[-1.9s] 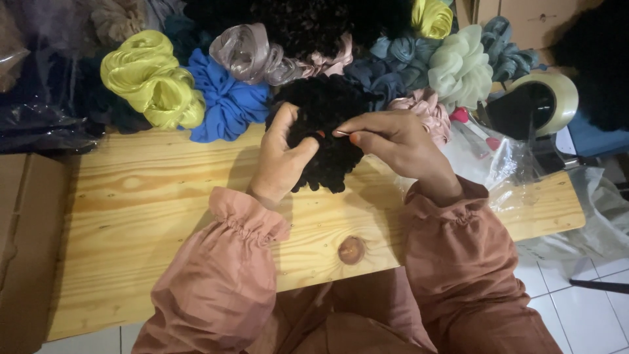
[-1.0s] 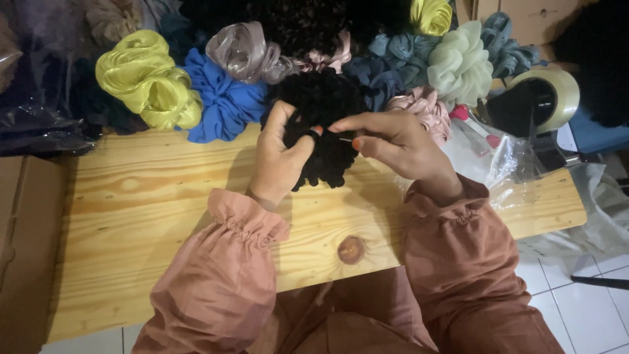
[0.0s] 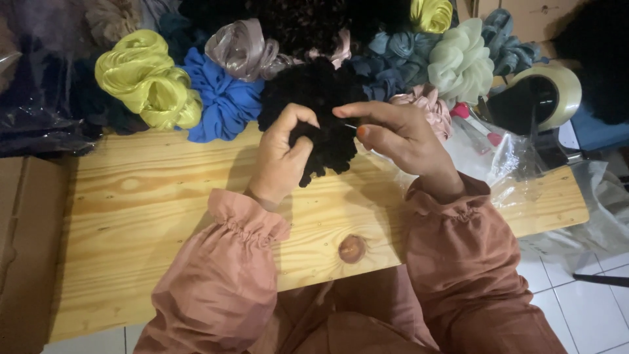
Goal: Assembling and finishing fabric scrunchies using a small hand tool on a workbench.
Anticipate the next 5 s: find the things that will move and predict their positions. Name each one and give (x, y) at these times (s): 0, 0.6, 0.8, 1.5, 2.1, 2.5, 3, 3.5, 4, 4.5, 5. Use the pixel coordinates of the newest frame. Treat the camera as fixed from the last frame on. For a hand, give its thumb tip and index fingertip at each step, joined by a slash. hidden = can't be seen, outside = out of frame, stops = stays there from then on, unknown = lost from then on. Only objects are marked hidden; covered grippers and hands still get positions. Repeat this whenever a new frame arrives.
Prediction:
black ruffled scrunchie: (314, 120) (318, 123) (317, 121) (320, 123) (320, 124) (319, 129) (316, 125) (319, 125) (315, 124) (319, 129) (323, 134)
small thin metal hand tool: (351, 126) (353, 123) (351, 124) (349, 128) (351, 127) (353, 125) (348, 139) (356, 125) (360, 120) (355, 122) (352, 131)
left hand: (305, 138)/(317, 124) (331, 137)/(312, 139) (328, 136)/(310, 136) (315, 127)/(289, 116) (294, 133)/(288, 103) (303, 129)/(303, 120) (302, 133)/(287, 118) (319, 142)/(306, 122) (294, 133)/(285, 108) (305, 137)/(297, 121) (328, 140)/(305, 137)
right hand: (368, 131)/(347, 116) (366, 125)/(343, 118) (362, 128)/(343, 121) (360, 128)/(338, 113) (357, 128)/(340, 119) (363, 129)/(344, 117) (354, 139)/(339, 138) (366, 127)/(348, 120) (372, 126)/(356, 115) (371, 131)/(350, 114) (358, 132)/(342, 124)

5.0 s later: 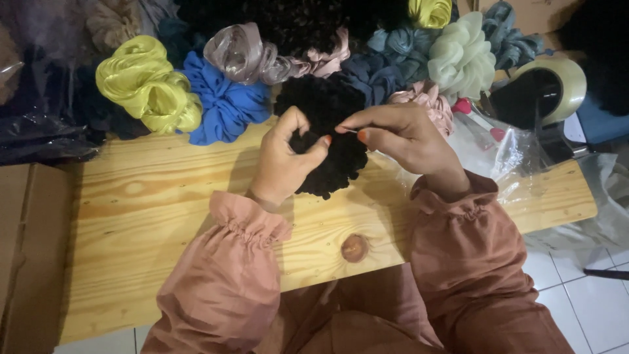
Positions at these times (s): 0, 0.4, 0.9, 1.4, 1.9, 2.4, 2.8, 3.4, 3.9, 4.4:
black ruffled scrunchie: (322, 134) (323, 132) (323, 129) (326, 133) (327, 129) (325, 129) (316, 131) (312, 130) (304, 128) (315, 131)
small thin metal hand tool: (351, 131) (356, 116) (361, 113) (357, 120) (360, 123) (376, 103) (346, 125) (342, 110) (339, 100) (344, 98)
left hand: (328, 139)/(304, 138) (307, 132)/(295, 116) (303, 138)/(301, 122) (308, 132)/(297, 127) (304, 136)/(291, 116) (307, 138)/(311, 118) (311, 118)/(293, 123) (299, 113)/(278, 109) (303, 124)/(276, 102) (309, 137)/(292, 108)
right hand: (356, 131)/(340, 123) (363, 120)/(347, 113) (368, 118)/(351, 112) (361, 120)/(344, 108) (364, 123)/(348, 113) (387, 110)/(364, 102) (354, 127)/(334, 114) (361, 103)/(342, 91) (350, 106)/(331, 97) (355, 103)/(339, 94)

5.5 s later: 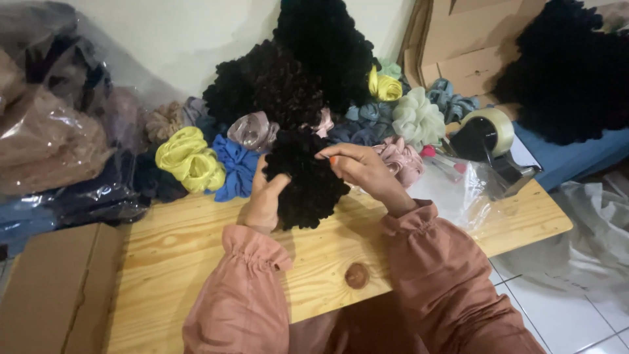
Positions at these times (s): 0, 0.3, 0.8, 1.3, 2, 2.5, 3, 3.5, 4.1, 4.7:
black ruffled scrunchie: (306, 179) (303, 177) (308, 177) (311, 180) (316, 179) (317, 181) (318, 180) (318, 181) (319, 181) (297, 174)
small thin metal hand tool: (325, 156) (323, 164) (323, 167) (340, 155) (331, 156) (332, 158) (328, 167) (329, 163) (330, 159) (308, 156)
left hand: (295, 175)/(284, 156) (284, 175)/(276, 156) (300, 183)/(291, 165) (298, 176)/(285, 159) (306, 184)/(299, 170) (297, 183)/(292, 175) (299, 187)/(309, 164) (311, 173)/(297, 180) (302, 182)/(292, 177) (290, 165)/(268, 161)
right hand: (334, 160)/(319, 154) (330, 167)/(318, 159) (330, 170)/(318, 162) (349, 158)/(334, 152) (342, 160)/(327, 154) (340, 160)/(326, 154) (336, 170)/(322, 163) (337, 165)/(321, 159) (338, 161)/(324, 157) (317, 156)/(301, 153)

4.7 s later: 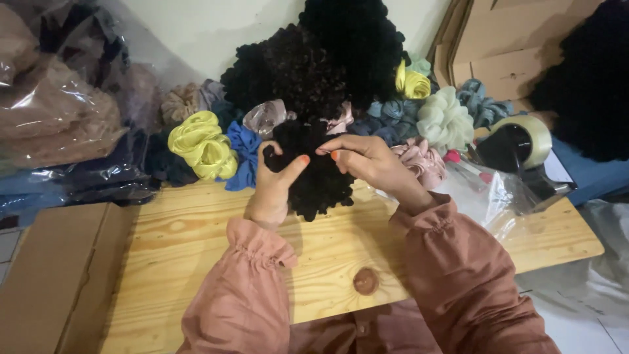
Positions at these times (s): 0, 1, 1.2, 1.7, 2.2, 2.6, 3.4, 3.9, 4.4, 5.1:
black ruffled scrunchie: (312, 169) (319, 171) (318, 175) (318, 175) (319, 176) (323, 172) (320, 176) (326, 186) (325, 192) (319, 195)
small thin metal hand tool: (326, 151) (333, 155) (333, 164) (328, 171) (325, 175) (333, 161) (334, 161) (360, 140) (394, 134) hidden
left hand: (305, 158)/(282, 152) (300, 166)/(288, 154) (296, 160)/(285, 153) (301, 159)/(290, 152) (307, 156)/(295, 151) (317, 174)/(303, 139) (309, 165)/(298, 163) (303, 156)/(297, 147) (309, 172)/(299, 159) (291, 177)/(276, 157)
right hand: (336, 152)/(318, 148) (341, 158)/(327, 154) (339, 166)/(326, 159) (334, 174)/(323, 167) (332, 176)/(321, 169) (342, 162)/(329, 160) (341, 163)/(330, 162) (370, 140)/(358, 135) (395, 140)/(396, 128) (407, 158)/(408, 151)

